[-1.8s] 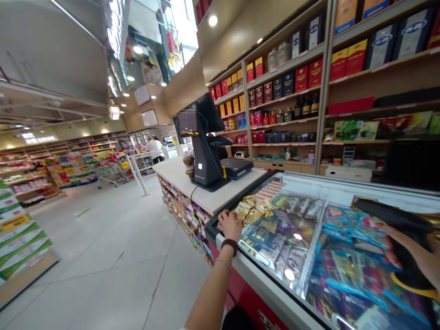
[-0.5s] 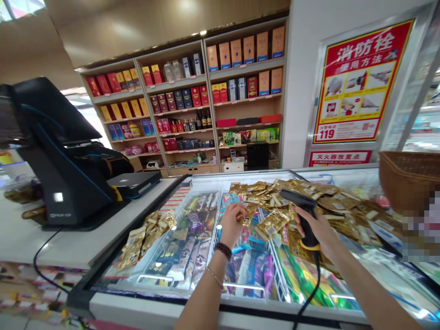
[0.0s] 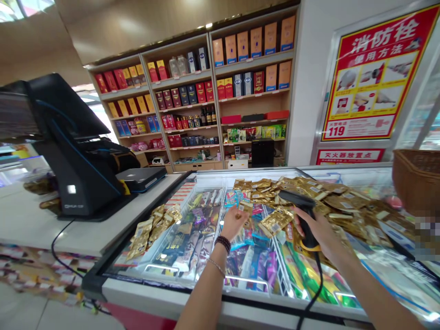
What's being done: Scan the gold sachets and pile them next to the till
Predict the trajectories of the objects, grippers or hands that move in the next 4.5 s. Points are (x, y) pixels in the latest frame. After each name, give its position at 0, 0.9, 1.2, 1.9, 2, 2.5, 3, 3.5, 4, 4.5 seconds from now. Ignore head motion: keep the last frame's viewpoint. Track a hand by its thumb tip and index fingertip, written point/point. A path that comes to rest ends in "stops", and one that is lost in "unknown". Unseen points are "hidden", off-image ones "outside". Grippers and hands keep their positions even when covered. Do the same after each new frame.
black and yellow barcode scanner: (302, 211) (279, 212) (280, 212) (270, 208) (263, 206) (219, 205) (230, 206) (301, 198) (322, 213) (291, 204)
gold sachet: (245, 210) (242, 201) (243, 201) (231, 207) (223, 209) (162, 222) (153, 227) hidden hidden hidden
gold sachet: hidden hidden hidden hidden hidden hidden hidden hidden (259, 207) (252, 197)
left hand: (244, 218)/(246, 217) (241, 204)/(233, 201) (241, 204)/(233, 201) (226, 210)/(220, 204) (217, 213)/(212, 206) (151, 232)/(148, 225) (145, 232)/(141, 228) (254, 218)/(250, 206) (260, 216)/(258, 211) (243, 199)/(244, 202)
right hand: (292, 207)/(297, 219) (272, 219)/(280, 229) (273, 217)/(284, 232) (261, 211)/(269, 227) (254, 210)/(262, 225) (210, 212)/(220, 222) (221, 208)/(229, 215) (290, 197)/(289, 201) (314, 206)/(311, 210) (282, 207)/(290, 220)

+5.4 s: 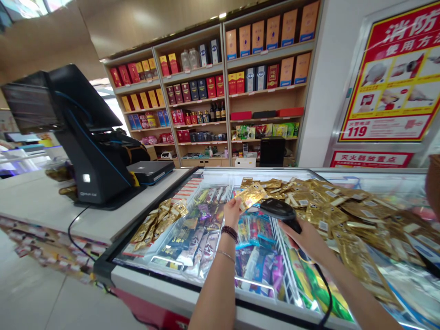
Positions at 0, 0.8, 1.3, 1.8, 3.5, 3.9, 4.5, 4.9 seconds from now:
black and yellow barcode scanner: (283, 214) (282, 216) (274, 210) (217, 207) (348, 220) (325, 213) (297, 214) (294, 214)
gold sachet: (251, 195) (250, 195) (238, 200) (174, 214) hidden hidden hidden hidden
gold sachet: hidden hidden hidden hidden (272, 214) (263, 206) (250, 195) (250, 196)
left hand: (243, 195)/(244, 198) (242, 195)/(243, 198) (233, 202)/(229, 200) (173, 228)/(169, 213) (263, 206)/(264, 208) unknown
right hand: (277, 222)/(288, 234) (276, 225)/(287, 238) (265, 214)/(274, 228) (207, 209)/(215, 219) (336, 215)/(334, 220) (313, 210)/(313, 218) (287, 216)/(292, 230) (284, 217)/(291, 234)

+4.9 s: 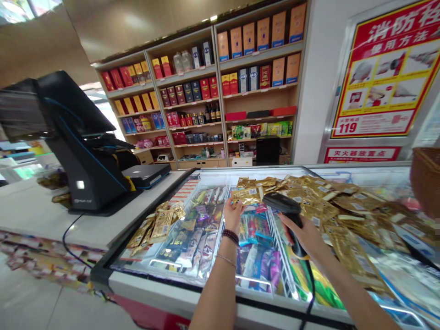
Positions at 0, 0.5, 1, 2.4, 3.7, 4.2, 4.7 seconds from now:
black and yellow barcode scanner: (287, 210) (288, 210) hidden (335, 205) (284, 201) (286, 209) (284, 210)
gold sachet: (246, 195) (246, 196) (203, 207) hidden hidden hidden hidden
left hand: (244, 198)/(239, 196) (244, 198)/(239, 197) (200, 209)/(195, 207) (278, 210)/(274, 201) (248, 196)/(243, 196) stops

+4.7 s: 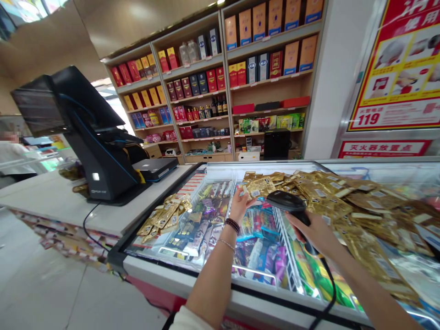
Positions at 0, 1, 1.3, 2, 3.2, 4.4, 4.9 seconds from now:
black and yellow barcode scanner: (291, 205) (235, 198) (262, 199) (339, 201) (292, 197) (286, 209) (275, 200)
gold sachet: (257, 188) (172, 205) (173, 207) hidden hidden hidden hidden
gold sachet: hidden hidden hidden hidden (257, 195) (256, 193) (235, 190)
left hand: (252, 192)/(248, 190) (168, 214)/(159, 204) (169, 216)/(166, 214) (276, 210)/(276, 206) (251, 191)/(248, 194) (249, 190)/(248, 191) (227, 190)/(226, 188)
right hand: (284, 213)/(296, 228) (226, 203)/(233, 212) unknown

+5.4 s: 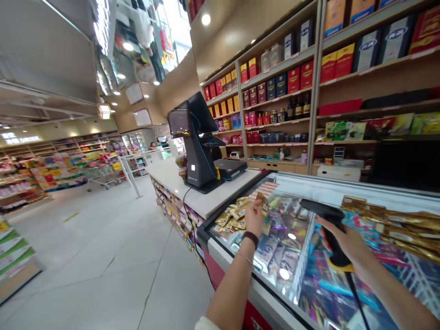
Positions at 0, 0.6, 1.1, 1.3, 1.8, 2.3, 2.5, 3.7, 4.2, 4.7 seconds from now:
black and yellow barcode scanner: (329, 222) (335, 228) outside outside outside outside outside (433, 259) (325, 227) (394, 244)
gold sachet: hidden hidden hidden (405, 234) (389, 226) (376, 217) (370, 216) (332, 210) (257, 205) (252, 214)
left hand: (260, 208)/(262, 202) (268, 218)/(265, 209) (337, 226)/(336, 219) (400, 234)/(391, 228) (394, 236)/(391, 237) (357, 220)/(358, 213) (353, 217)/(355, 212) (316, 209)/(315, 207) (253, 207)/(248, 196) (252, 210)/(245, 202)
right hand: (313, 218)/(323, 232) (319, 222)/(328, 235) outside outside outside unknown

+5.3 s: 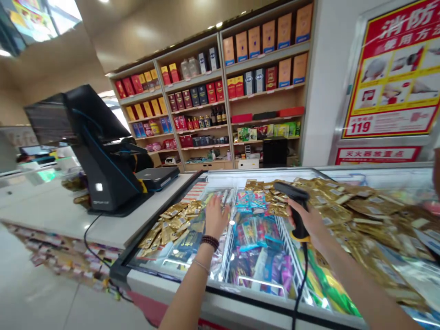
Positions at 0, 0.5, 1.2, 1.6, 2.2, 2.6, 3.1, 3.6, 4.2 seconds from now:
black and yellow barcode scanner: (296, 202) (338, 211) (318, 211) (291, 207) (294, 207) (294, 207) (281, 205) (245, 203) (259, 204)
gold sachet: hidden (278, 209) (258, 197) (255, 197) (255, 198) (255, 198) (241, 199) (189, 210) (186, 215)
left hand: (225, 206)/(224, 197) (282, 215)/(271, 201) (256, 202)/(250, 202) (256, 200)/(252, 200) (255, 201)/(251, 201) (255, 200)/(251, 201) (237, 202)/(234, 200) (191, 217)/(186, 206) (191, 220)/(184, 215)
right hand: (286, 199)/(288, 205) (327, 207)/(329, 213) (307, 207)/(312, 218) (283, 210)/(292, 225) (286, 212)/(295, 227) (285, 212)/(295, 227) (271, 204)/(277, 216) (237, 203)/(241, 207) (250, 202)/(253, 206)

